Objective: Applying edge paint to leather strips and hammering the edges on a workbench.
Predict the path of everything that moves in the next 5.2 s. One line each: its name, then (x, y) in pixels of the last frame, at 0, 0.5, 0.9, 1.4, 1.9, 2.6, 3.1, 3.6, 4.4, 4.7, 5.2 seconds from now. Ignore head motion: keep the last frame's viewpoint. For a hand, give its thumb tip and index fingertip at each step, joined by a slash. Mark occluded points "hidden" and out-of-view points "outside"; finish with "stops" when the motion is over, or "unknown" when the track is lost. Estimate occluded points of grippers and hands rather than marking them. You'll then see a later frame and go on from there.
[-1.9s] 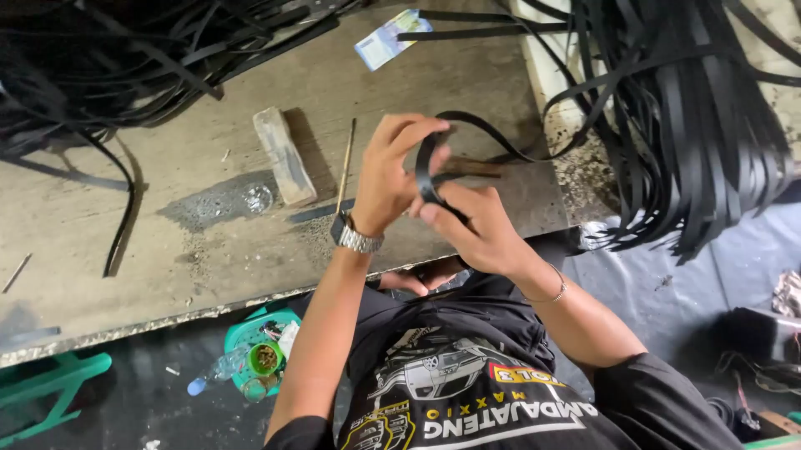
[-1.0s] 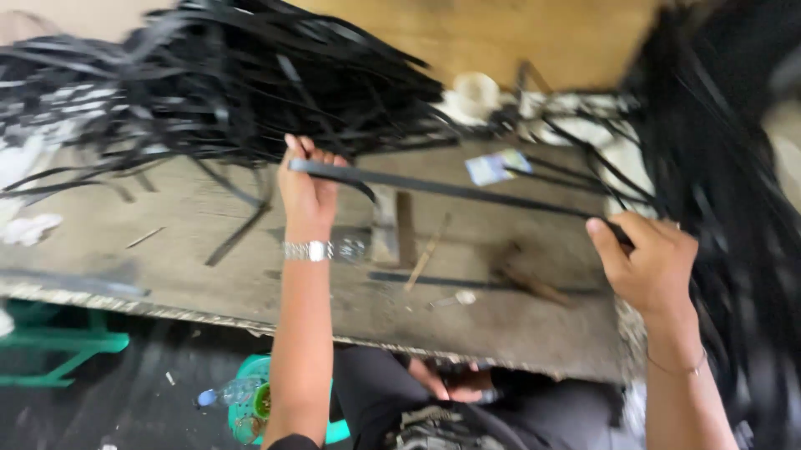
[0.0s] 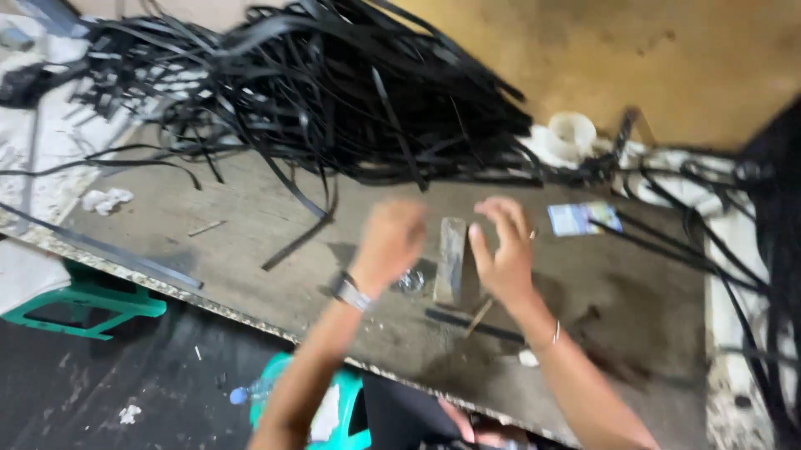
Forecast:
black leather strip: (507, 335) (507, 335) (507, 335) (507, 335) (507, 335) (507, 335) (586, 353) (583, 353) (574, 346) stops
wooden-handled hammer: (595, 354) (595, 354) (590, 349) (590, 347) (593, 349) (591, 344) (588, 340) (589, 341) (581, 328) (579, 329) (597, 330)
metal punch with white wrapped grip: (526, 357) (530, 358) (537, 363) hidden hidden hidden hidden hidden (547, 375) stops
left hand: (420, 230)/(428, 214) (521, 352)/(532, 352) (528, 358)/(540, 355) (546, 381)/(562, 377) (546, 385)/(552, 382) (546, 384)/(552, 382) (540, 384)/(552, 379) (540, 379)/(547, 373) (546, 377)/(550, 371) stops
right hand: (475, 227)/(477, 209) (602, 382)/(614, 356) (607, 371)/(617, 355) (607, 366)/(618, 354) (607, 365)/(617, 355) (603, 363)/(613, 350) (599, 353)/(608, 341) (595, 354)/(608, 344) (590, 339)/(601, 330) (585, 343)/(598, 333) (602, 344)/(616, 339)

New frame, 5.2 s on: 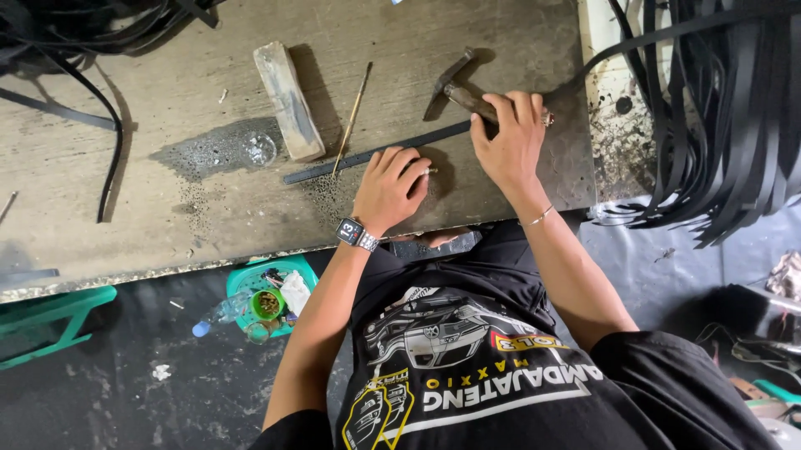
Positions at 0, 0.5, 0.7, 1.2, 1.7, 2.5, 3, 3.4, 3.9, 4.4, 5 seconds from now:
black leather strip: hidden hidden hidden hidden hidden (672, 154) (649, 143) (662, 115) (634, 118) (558, 125) (616, 121)
metal punch with white wrapped grip: (429, 171) (412, 162) (404, 138) (386, 134) stops
left hand: (427, 173)/(428, 164) (424, 162)/(426, 154) (409, 142)/(415, 133) (421, 152)/(428, 140) (629, 186)/(649, 186) (624, 194)/(629, 195) (627, 193)/(636, 195) (629, 184)/(626, 163) (578, 152)/(593, 130) (545, 135)/(558, 131) (558, 175)/(561, 181)
right hand: (476, 114)/(486, 101) (551, 159)/(552, 148) (572, 164)/(573, 151) (547, 168)/(549, 157) (644, 193)/(648, 184) (636, 212)/(650, 210) (624, 212)/(626, 207) (594, 208)/(596, 207) (547, 204)/(527, 196) (526, 186)/(516, 187) (596, 142)/(570, 136)

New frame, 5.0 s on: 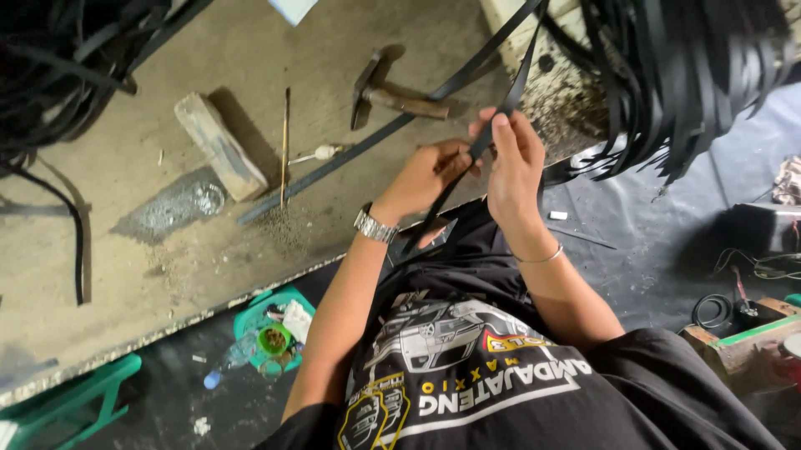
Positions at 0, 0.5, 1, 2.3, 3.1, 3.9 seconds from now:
black leather strip: (516, 90) (546, 88) (572, 106) (389, 179) (381, 175) (373, 182)
left hand: (479, 156)/(488, 159) (535, 134)/(541, 131) (483, 212)/(483, 213) (303, 213)/(295, 222) (337, 185)/(344, 186) (350, 177)/(362, 189)
right hand: (499, 116)/(477, 116) (486, 194)/(486, 210) (564, 143)/(540, 116) (409, 153)/(435, 176) (407, 158)/(434, 166) (394, 165)/(422, 176)

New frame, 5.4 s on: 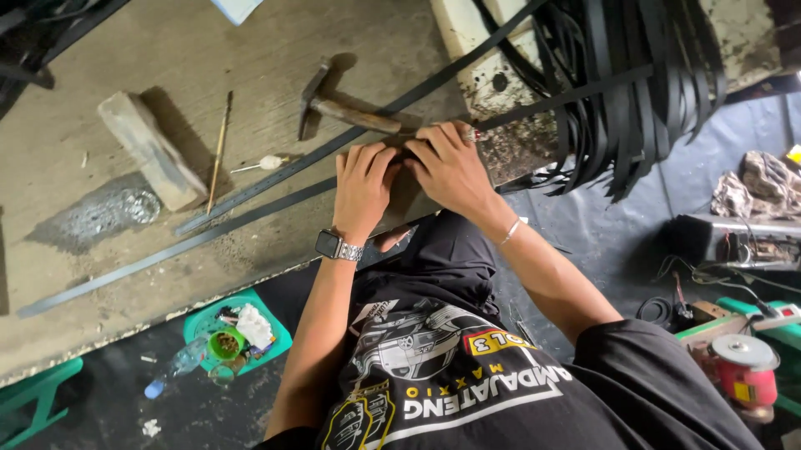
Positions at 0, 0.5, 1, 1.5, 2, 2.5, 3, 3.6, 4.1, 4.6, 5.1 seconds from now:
black leather strip: (319, 189) (368, 166) (373, 169) (354, 180) (372, 175) (367, 172) (371, 169) (351, 173) (356, 172) (346, 179) (348, 177)
left hand: (400, 163)/(396, 154) (339, 182)/(338, 177) (339, 189)/(338, 181) (333, 193)/(337, 187) (337, 196)/(341, 190) (334, 194)/(339, 186) (331, 207)/(346, 187) (327, 193)/(334, 181) (330, 192)/(332, 181) (301, 188)/(302, 177) (281, 178)/(282, 170)
right hand: (411, 157)/(408, 144) (431, 144)/(421, 133) (398, 159)/(394, 156) (362, 184)/(356, 178) (391, 171)/(383, 168) (384, 164)/(380, 163) (391, 158)/(383, 157) (354, 172)/(346, 172) (361, 171)/(353, 170) (363, 172)/(354, 169) (377, 142)/(378, 120)

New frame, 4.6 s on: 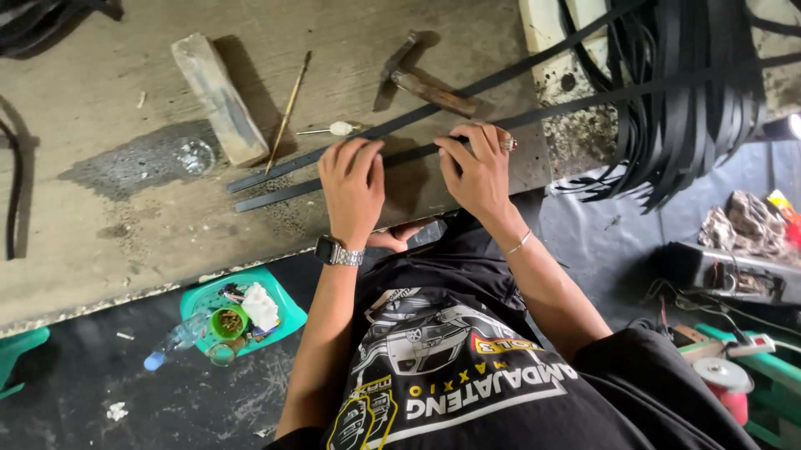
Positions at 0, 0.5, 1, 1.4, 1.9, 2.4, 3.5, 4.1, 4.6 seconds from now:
black leather strip: (411, 117) (412, 117) (426, 129) (411, 140) (411, 147) (409, 153) (421, 152) (432, 151) (430, 151)
wooden-handled hammer: (423, 89) (423, 89) (436, 70) stops
left hand: (377, 155)/(382, 143) (355, 144)/(357, 136) (357, 155)/(364, 146) (364, 156)/(366, 150) (366, 165)/(366, 158) stops
right hand: (445, 146)/(436, 142) (457, 120)/(467, 97) (464, 82)/(463, 63) (420, 142)/(410, 131) (423, 149)/(415, 146) (419, 157)/(413, 147) (454, 143)/(455, 130) (501, 139)/(497, 122) (504, 130)/(495, 118)

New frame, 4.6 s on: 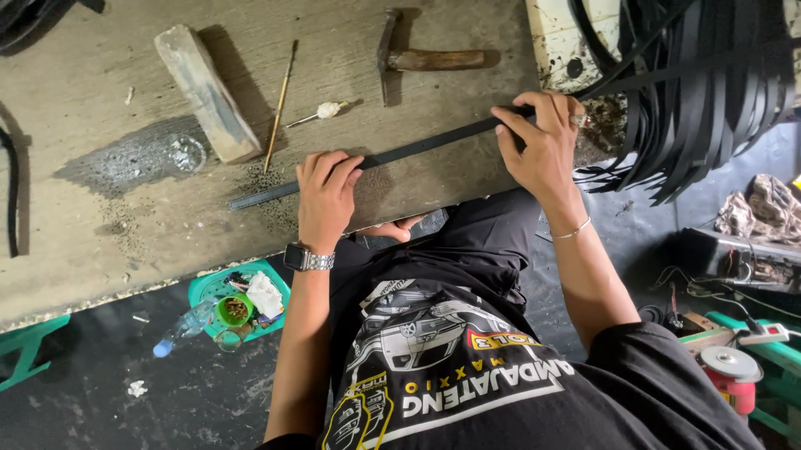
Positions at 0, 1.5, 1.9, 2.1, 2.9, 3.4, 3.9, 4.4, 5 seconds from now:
black leather strip: (425, 144) (370, 157) (369, 159) (369, 158) (371, 158) (413, 145) (367, 161) (411, 146) (404, 148)
black leather strip: (425, 146) (371, 159) (369, 160) (369, 159) (372, 160) (414, 146) (367, 162) (411, 147) (405, 149)
thin wooden brush: (280, 106) (280, 106) (280, 106) (280, 106) (280, 106) (280, 106) (276, 103) (347, 166) (343, 165)
left hand: (360, 164)/(360, 159) (339, 170)/(337, 166) (338, 171)/(336, 167) (340, 171)/(336, 167) (326, 173)/(328, 169) (327, 174)/(332, 166) (324, 175)/(327, 164) (332, 173)/(329, 173) (303, 182)/(297, 180)
right hand: (501, 122)/(491, 110) (386, 155)/(381, 155) (386, 155)/(381, 153) (386, 155)/(381, 153) (388, 156)/(382, 157) (300, 129)/(290, 121) (271, 109)/(262, 124) (339, 166)/(335, 167) (336, 168)/(333, 168)

